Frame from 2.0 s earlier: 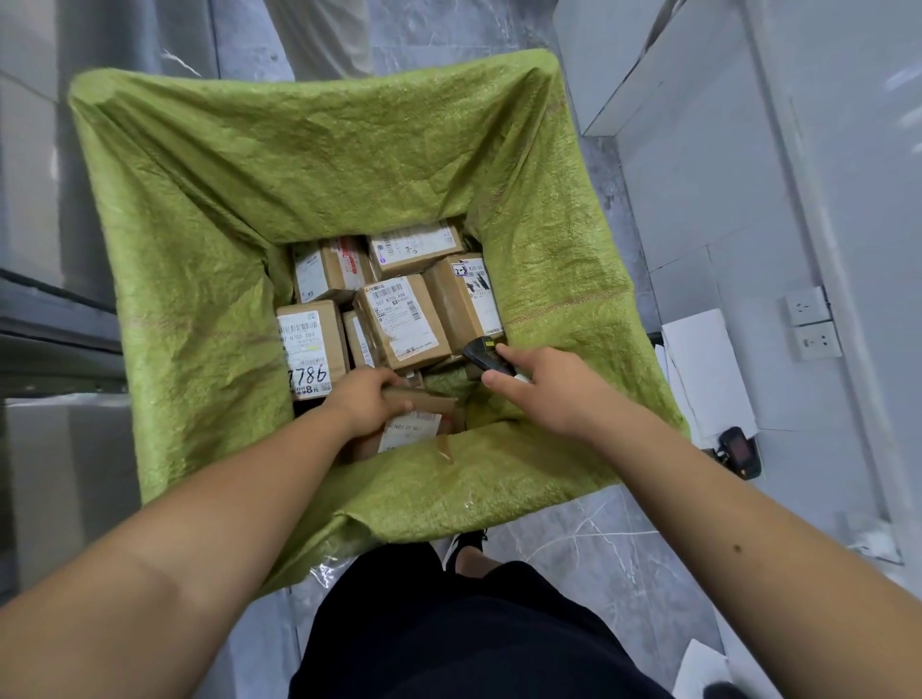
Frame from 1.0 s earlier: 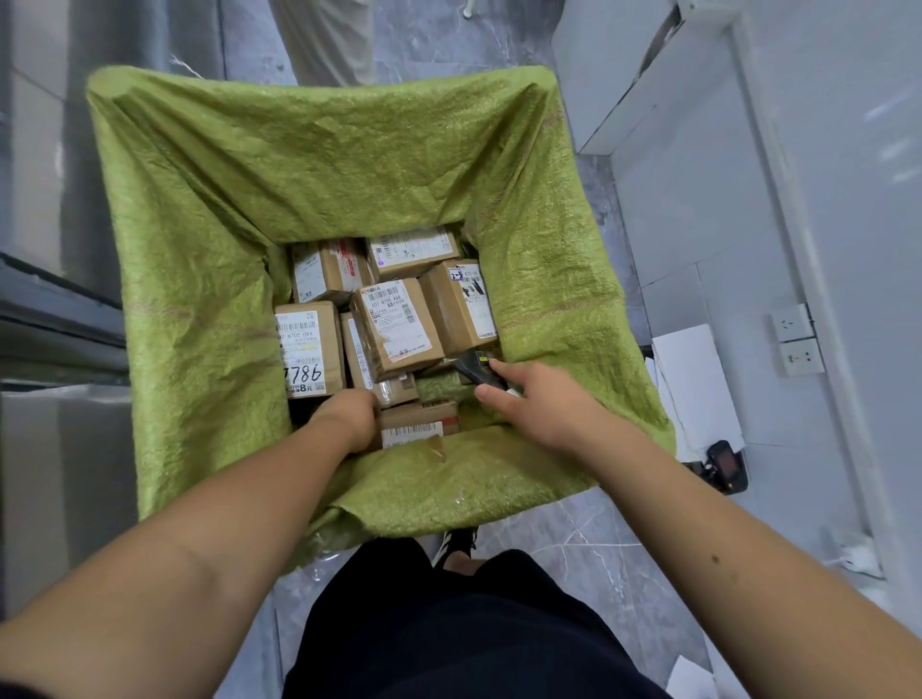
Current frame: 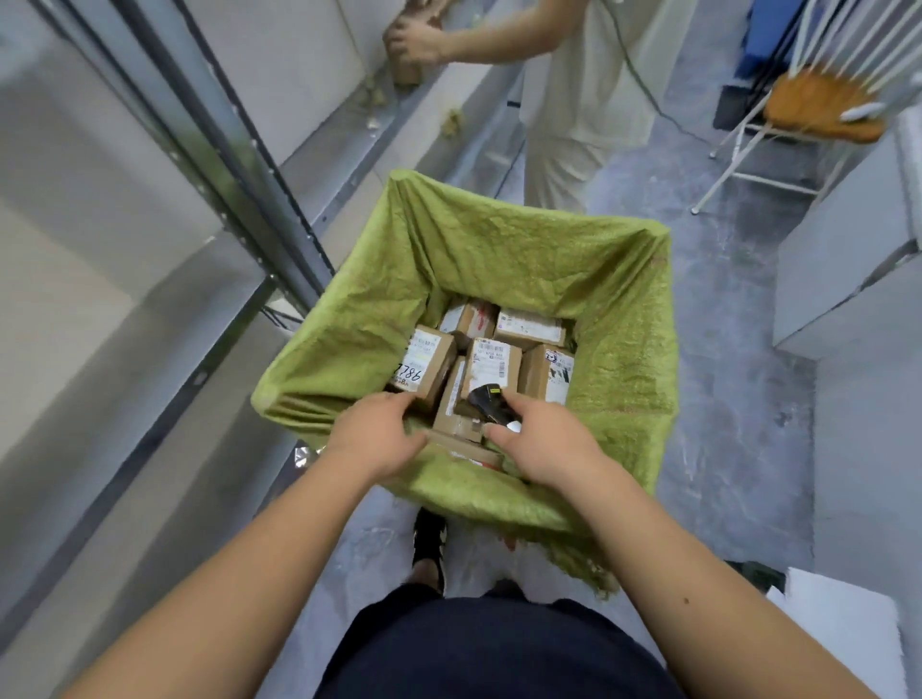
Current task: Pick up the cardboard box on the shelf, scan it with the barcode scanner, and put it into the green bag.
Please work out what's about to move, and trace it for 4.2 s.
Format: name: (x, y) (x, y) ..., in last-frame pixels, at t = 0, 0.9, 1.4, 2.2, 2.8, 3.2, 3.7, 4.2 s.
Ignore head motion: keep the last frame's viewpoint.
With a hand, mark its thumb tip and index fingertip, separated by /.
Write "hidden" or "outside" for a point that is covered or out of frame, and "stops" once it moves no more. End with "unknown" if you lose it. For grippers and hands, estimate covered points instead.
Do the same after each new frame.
black handheld barcode scanner: (493, 404) outside hidden hidden hidden hidden hidden hidden
left hand: (429, 431)/(413, 391) outside unknown
right hand: (486, 422)/(504, 384) outside unknown

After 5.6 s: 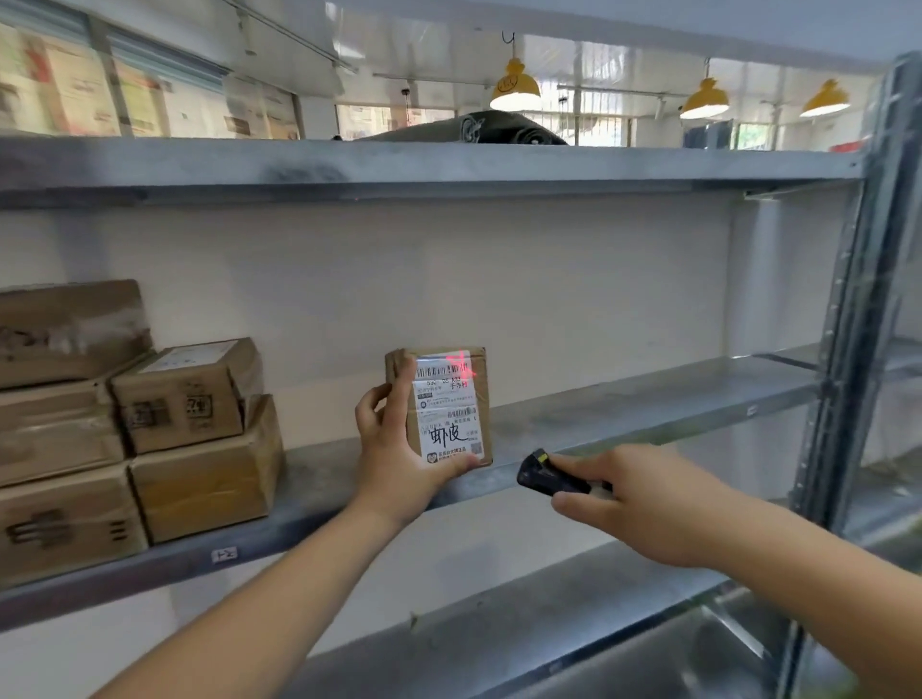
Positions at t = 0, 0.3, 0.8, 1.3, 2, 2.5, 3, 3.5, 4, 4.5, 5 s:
black handheld barcode scanner: (547, 476) (608, 516) (654, 534) outside outside outside outside outside outside outside outside
small cardboard box with two handwritten characters on its label: (442, 406) (470, 418) (530, 430) (728, 646) outside outside outside outside outside outside outside
left hand: (480, 465)/(411, 360) (499, 476)/(451, 375) (560, 496)/(496, 378) outside/(677, 551) outside outside outside outside outside outside outside
right hand: (554, 492)/(538, 451) (619, 538)/(598, 488) (663, 565)/(648, 503) outside outside outside outside outside outside outside outside

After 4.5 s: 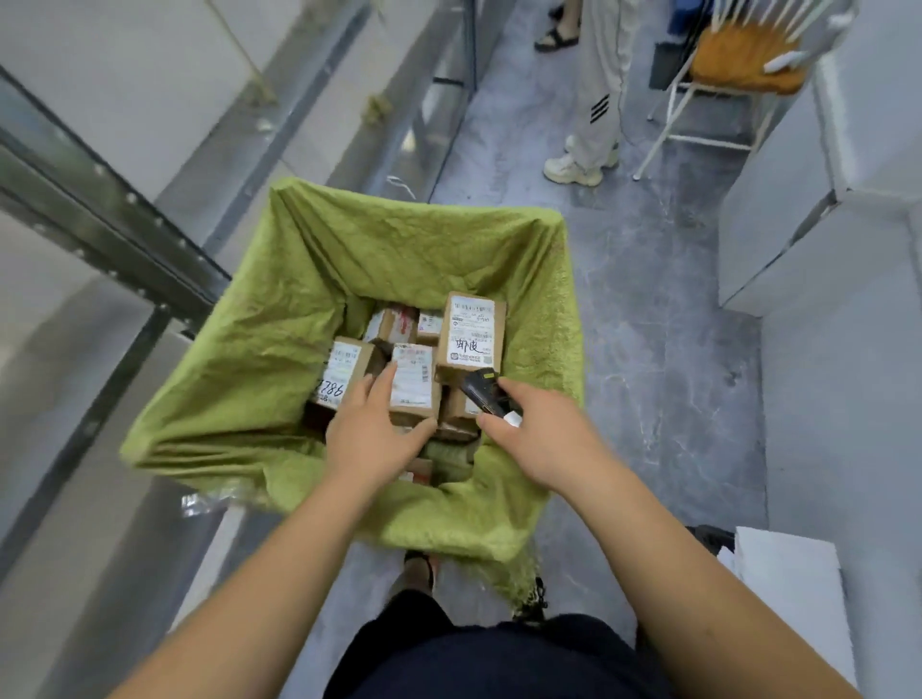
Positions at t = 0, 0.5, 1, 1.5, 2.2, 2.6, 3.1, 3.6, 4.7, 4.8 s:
black handheld barcode scanner: (487, 392) (284, 546) outside hidden hidden hidden hidden hidden hidden hidden
left hand: (434, 416)/(386, 361) (234, 644)/(131, 595) unknown
right hand: (478, 414)/(500, 376) (287, 592)/(286, 494) outside unknown

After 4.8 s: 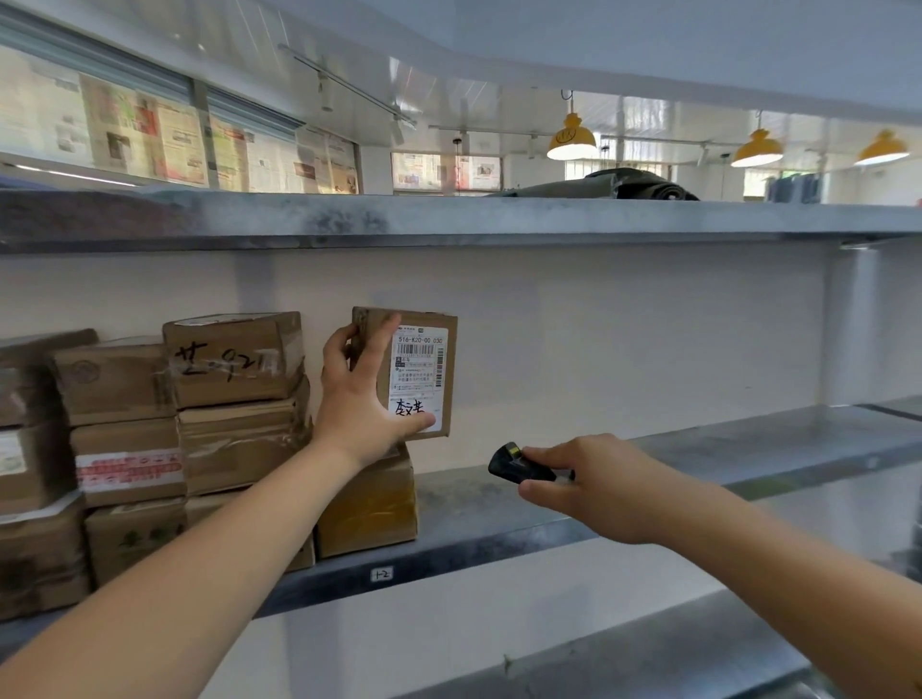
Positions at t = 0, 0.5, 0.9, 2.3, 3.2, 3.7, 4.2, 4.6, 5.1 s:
black handheld barcode scanner: (517, 466) (577, 482) outside outside outside outside outside outside outside
printed cardboard box with three handwritten characters on its label: (408, 372) (477, 411) (656, 657) outside outside outside outside stops
left hand: (436, 417)/(394, 315) (501, 465)/(450, 344) outside/(632, 555) outside outside outside outside outside outside
right hand: (522, 482)/(518, 446) (581, 502)/(574, 470) outside outside outside outside outside outside outside

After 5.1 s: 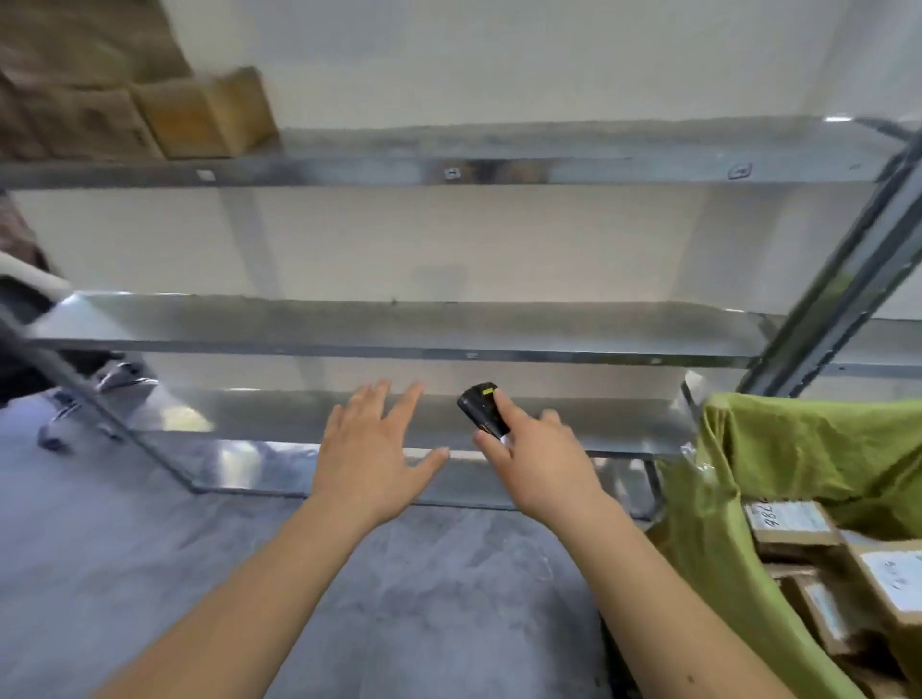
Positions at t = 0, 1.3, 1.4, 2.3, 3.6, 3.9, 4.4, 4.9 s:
black handheld barcode scanner: (486, 408) (237, 94) (243, 89) (275, 76) (240, 111) (252, 140) (265, 152) (278, 271)
cardboard box with yellow tape: (206, 114) (206, 114) (206, 114) (243, 119) (224, 76) (224, 77) (190, 88) (199, 232)
left hand: (447, 444)/(415, 377) (192, 113)/(149, 50) (202, 106)/(164, 45) (228, 71)/(212, 63) (240, 138)/(191, 37) (242, 140)/(193, 36) (213, 152)/(151, 52) (188, 280)/(159, 201)
right hand: (479, 428)/(498, 383) (235, 108)/(242, 65) (242, 102)/(248, 61) (268, 84)/(283, 55) (227, 120)/(249, 110) (239, 150)/(264, 130) (250, 162)/(282, 135) (263, 282)/(293, 257)

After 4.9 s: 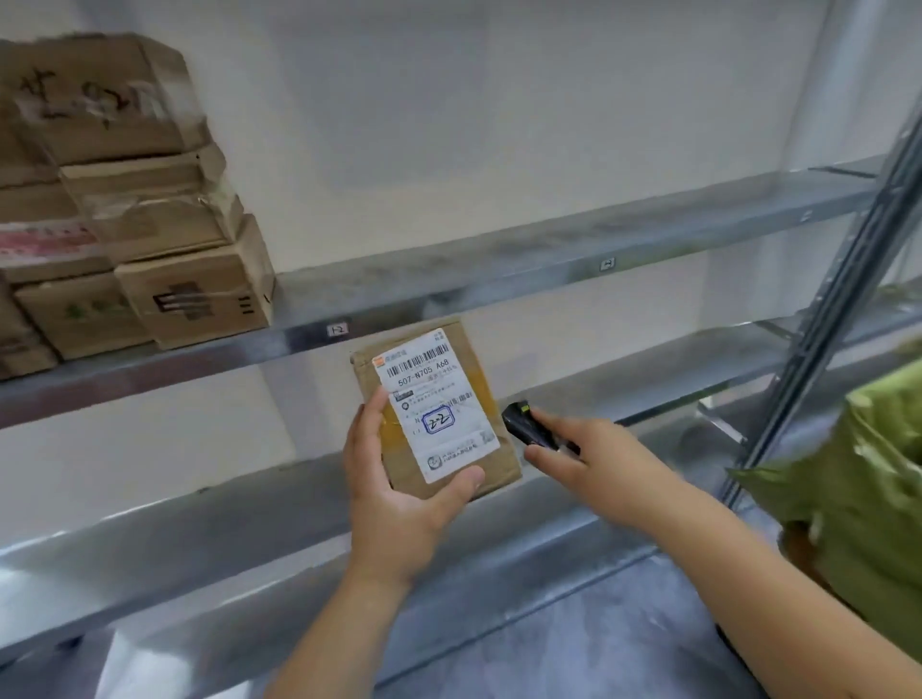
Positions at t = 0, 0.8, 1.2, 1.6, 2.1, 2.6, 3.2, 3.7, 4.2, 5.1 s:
black handheld barcode scanner: (529, 427) (706, 552) outside outside outside outside outside outside outside outside
cardboard box with yellow tape: (435, 412) (622, 505) (866, 475) outside outside outside outside outside outside outside
left hand: (480, 481)/(390, 389) (667, 562)/(590, 465) outside/(846, 423) outside outside outside outside outside outside (916, 566)/(832, 486)
right hand: (530, 447)/(527, 404) (703, 570)/(707, 523) outside outside outside outside outside outside outside outside

